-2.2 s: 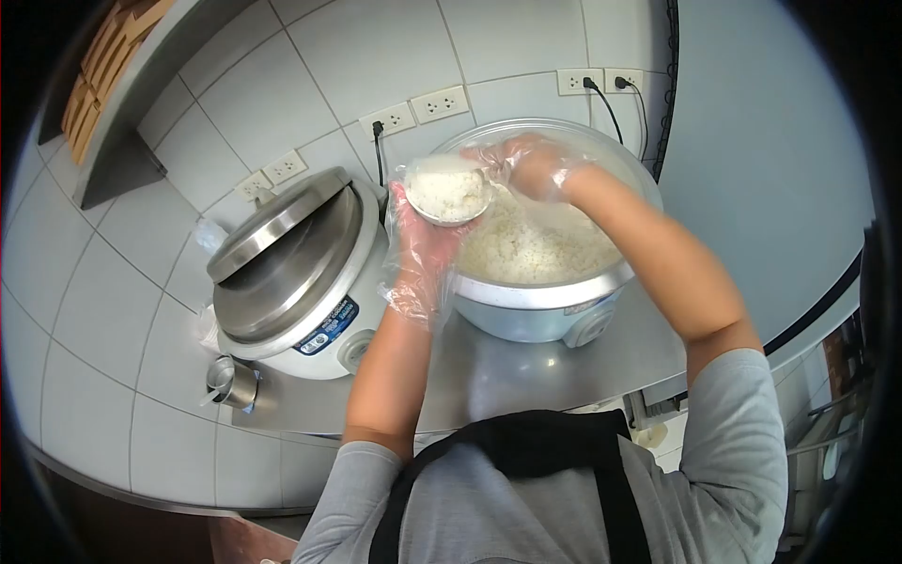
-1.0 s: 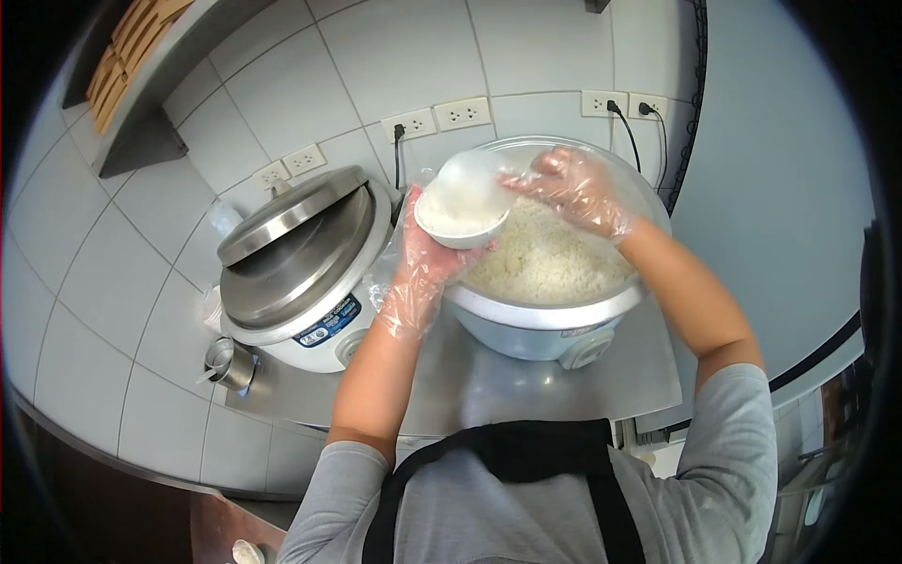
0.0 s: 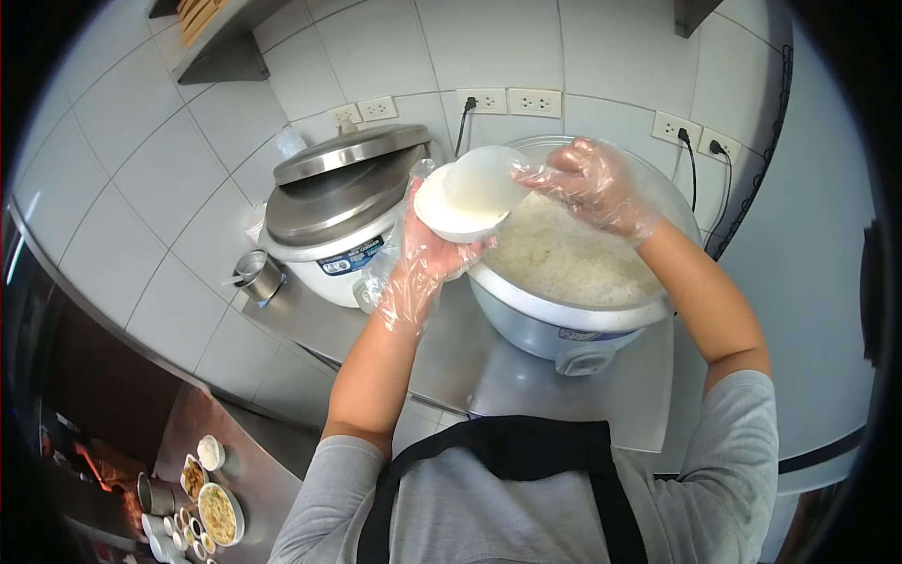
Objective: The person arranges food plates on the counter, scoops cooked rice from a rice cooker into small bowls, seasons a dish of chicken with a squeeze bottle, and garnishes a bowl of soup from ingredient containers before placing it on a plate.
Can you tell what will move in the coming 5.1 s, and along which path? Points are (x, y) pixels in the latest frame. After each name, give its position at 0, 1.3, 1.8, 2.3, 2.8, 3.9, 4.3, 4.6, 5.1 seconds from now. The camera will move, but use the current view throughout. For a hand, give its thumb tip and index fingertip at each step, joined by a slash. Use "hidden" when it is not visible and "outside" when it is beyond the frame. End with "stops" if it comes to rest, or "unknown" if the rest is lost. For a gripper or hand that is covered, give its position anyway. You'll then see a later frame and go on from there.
small white bowl of rice: (459, 209) (284, 378) (236, 489) (236, 496) (239, 476) (224, 471) stops
translucent white rice paddle: (492, 179) (274, 378) (219, 474) (223, 432) (248, 444) hidden hidden hidden hidden
left hand: (411, 176)/(476, 173) (243, 390)/(270, 353) (210, 495)/(215, 470) (219, 504)/(225, 484) (237, 516)/(245, 506) (294, 473)/(276, 456) stops
right hand: (552, 187)/(516, 177) (316, 365)/(286, 367) (241, 473)/(232, 468) (236, 471)/(239, 465) (247, 463)/(249, 469) (229, 267)/(231, 263) (224, 259)/(225, 253) (232, 252)/(232, 246) (225, 245)/(227, 241)

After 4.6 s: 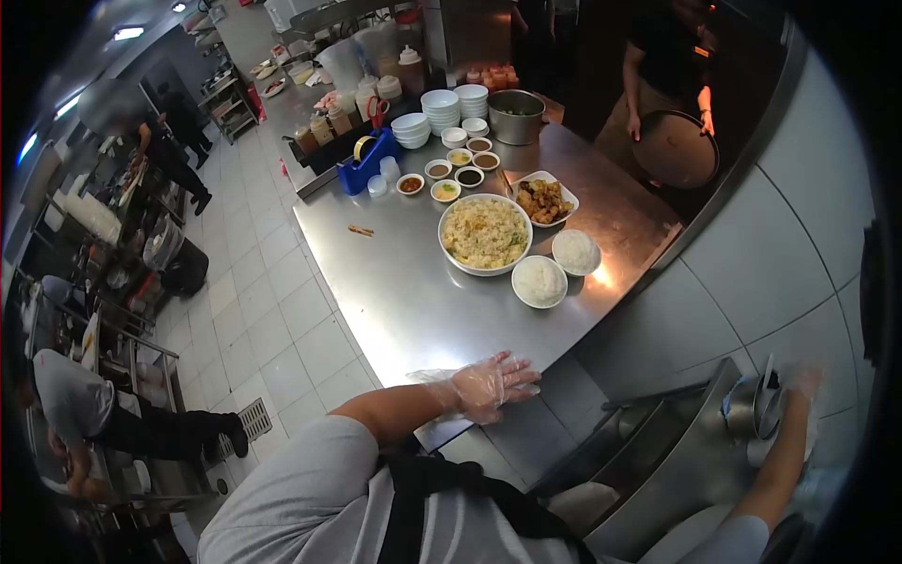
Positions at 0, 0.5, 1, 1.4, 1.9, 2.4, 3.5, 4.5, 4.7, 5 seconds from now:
left hand: (497, 415)/(536, 389) (504, 414)/(539, 394) (503, 414)/(543, 403) (503, 418)/(540, 409) (500, 419)/(529, 410) (496, 441)/(527, 425) (379, 441)/(395, 432) (279, 422)/(280, 418) (272, 388)/(274, 386) (250, 336)/(254, 333)
right hand: (796, 376)/(801, 373) (808, 385)/(810, 385) (746, 392)/(777, 382) outside outside unknown

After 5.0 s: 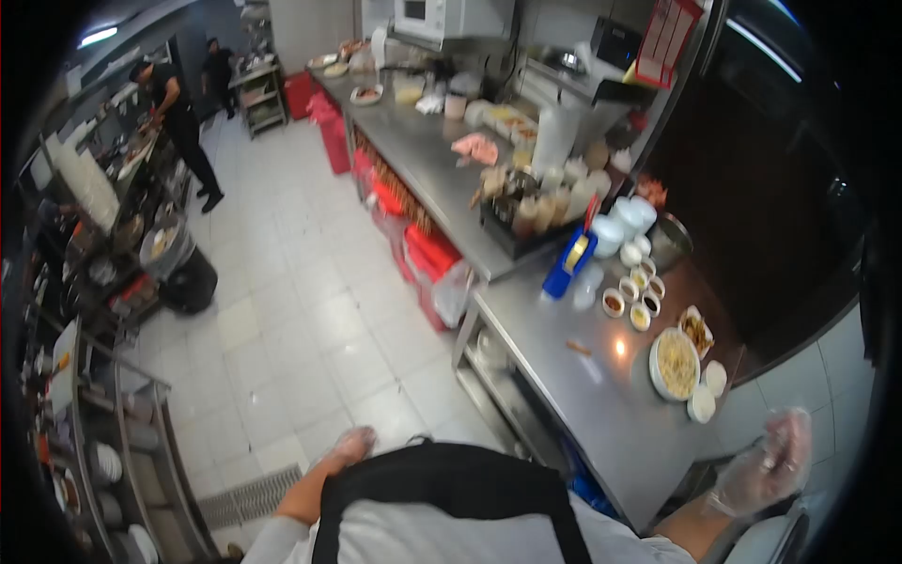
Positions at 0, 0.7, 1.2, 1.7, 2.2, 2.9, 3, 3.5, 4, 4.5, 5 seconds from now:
white square dish of roast chicken: (366, 94) (366, 94) (366, 94) (370, 96) (412, 118) (449, 144) (449, 146) (456, 131) (443, 133) (437, 137) (434, 172)
squeeze bottle of light brown sauce: hidden hidden hidden hidden (571, 177) (494, 155) (497, 157) (502, 164) (575, 173) (595, 160) (595, 160)
left hand: (372, 439)/(371, 431) (358, 118)/(365, 126) (350, 102)/(356, 108) (359, 107)/(360, 109) (390, 131)/(395, 137) (436, 159)/(441, 159) (435, 160)/(440, 160) (438, 146)/(445, 151) (419, 145)/(423, 152) (410, 156)/(414, 162) (404, 197)/(409, 205)
right hand: (780, 433)/(792, 416) (579, 91)/(581, 79) (496, 60)/(505, 57) (501, 81)/(514, 83) (539, 152)/(559, 161) (480, 138)/(481, 131) (485, 139)/(488, 133) (475, 122)/(489, 123) (548, 150)/(567, 143) (593, 175)/(603, 174) (593, 197)/(596, 189)

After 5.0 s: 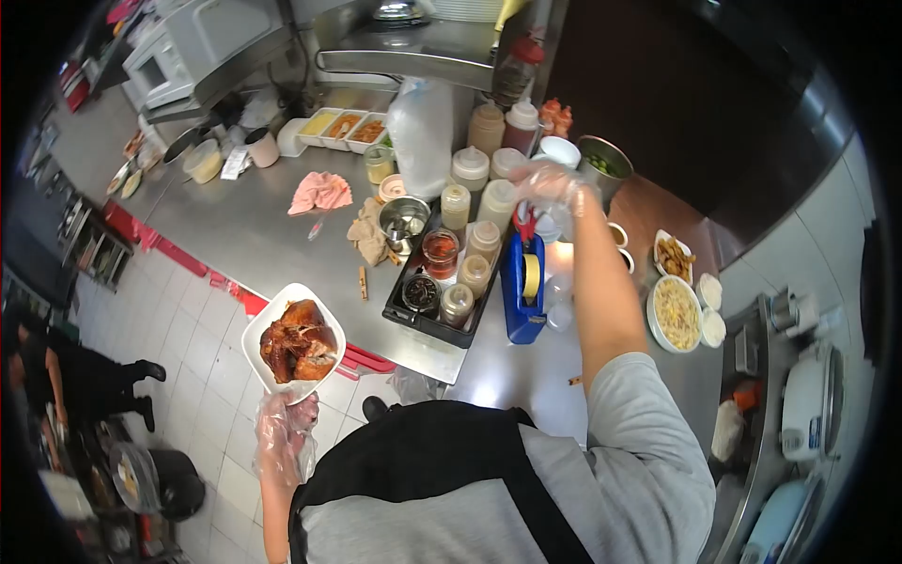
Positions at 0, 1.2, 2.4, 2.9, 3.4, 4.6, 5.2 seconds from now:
white square dish of roast chicken: (295, 343) (294, 364) (318, 359) (341, 359) (333, 364) (321, 306) (241, 327)
squeeze bottle of dark sauce: hidden (525, 122) (600, 307) (573, 406) (455, 376) (402, 266) (482, 108)
left hand: (286, 391)/(298, 387) (303, 416)/(295, 396) (309, 406)/(311, 387) (316, 394)/(327, 376) (315, 396)/(329, 382) (287, 354)/(322, 345) (242, 376)/(251, 351)
right hand: (517, 196)/(511, 176) (516, 150)/(516, 140) (623, 298)/(627, 248) (548, 412)/(596, 379) (475, 397)/(453, 341) (374, 313)/(409, 209) (443, 105)/(491, 75)

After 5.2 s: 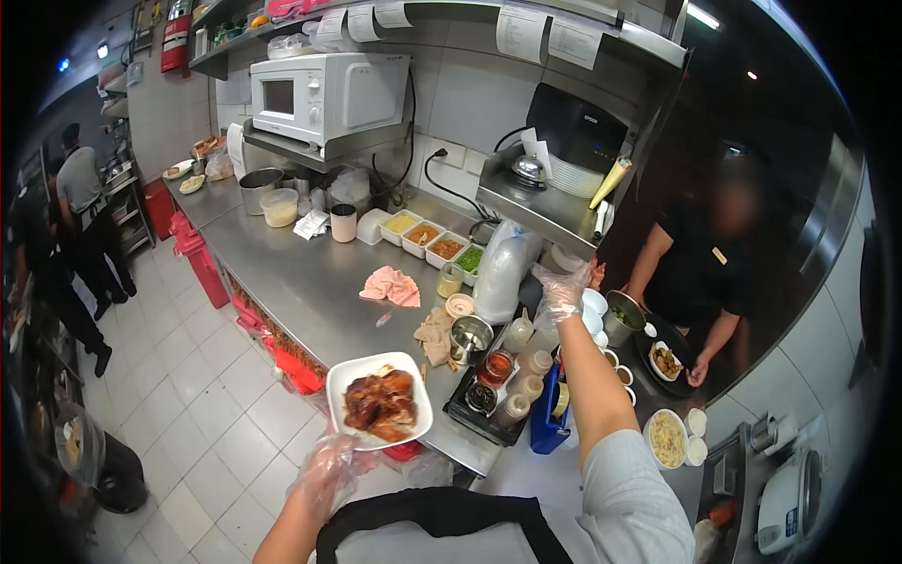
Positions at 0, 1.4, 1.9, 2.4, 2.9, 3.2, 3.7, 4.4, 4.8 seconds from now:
white square dish of roast chicken: (379, 400) (595, 503) (648, 441) (661, 413) stops
white square dish of fried slices: hidden hidden hidden hidden hidden (121, 283) (121, 283) (226, 167) (224, 173)
left hand: (357, 438)/(355, 417) (570, 499)/(565, 483) (571, 480)/(569, 468) (419, 511)/(415, 515) (313, 529)/(311, 534) (289, 552)/(287, 553) (251, 447)/(244, 444) (219, 216)/(220, 220) (228, 216)/(230, 218)
right hand: (538, 267)/(573, 250) (612, 521)/(617, 507) (649, 459)/(651, 458) (642, 460)/(644, 459) (704, 366)/(710, 351) (634, 326)/(645, 300) (592, 257)/(596, 236) (343, 353)/(346, 337) (334, 341)/(342, 323)

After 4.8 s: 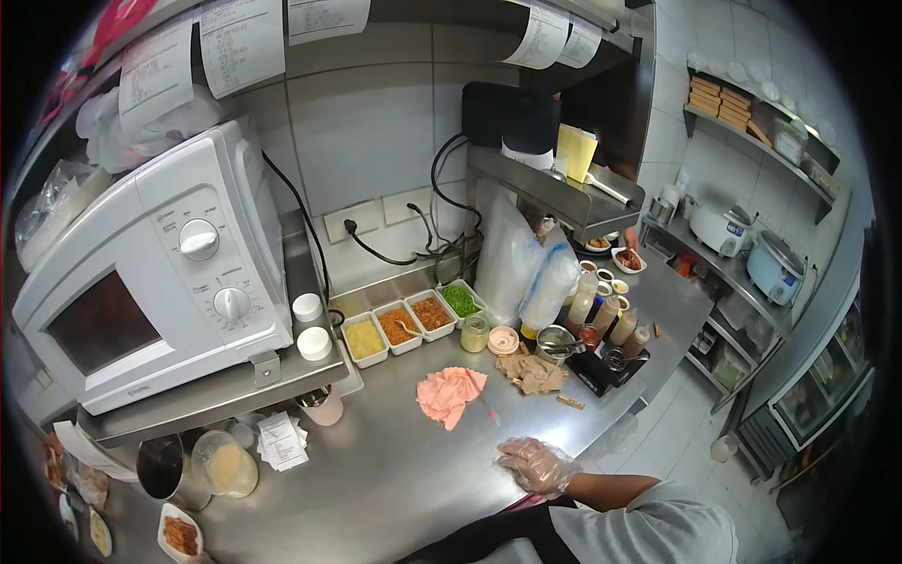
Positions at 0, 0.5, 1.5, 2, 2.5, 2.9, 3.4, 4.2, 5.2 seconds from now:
white square dish of fried slices: (179, 534) (388, 557) (688, 289) (670, 281) (652, 260) (652, 260) (652, 260) (652, 260) (653, 272)
white paper order ticket: (538, 35) (538, 35) (538, 35) (538, 35) (538, 35) (538, 35) (473, 122) (550, 433) (527, 440)
left hand: (190, 534)/(191, 531) outside (562, 397)/(541, 389) (524, 450)/(508, 443) (525, 458)/(514, 451) (535, 449)/(523, 438) (505, 516)/(490, 510) (553, 435)/(515, 424) (526, 449)/(511, 443)
right hand: (520, 475)/(502, 460) (479, 483)/(459, 468) (695, 310)/(691, 299) (664, 297)/(663, 296) (646, 283)/(644, 285) (686, 169)/(674, 157) (555, 168)/(539, 133) (656, 322)/(650, 307) (655, 285)/(654, 285)

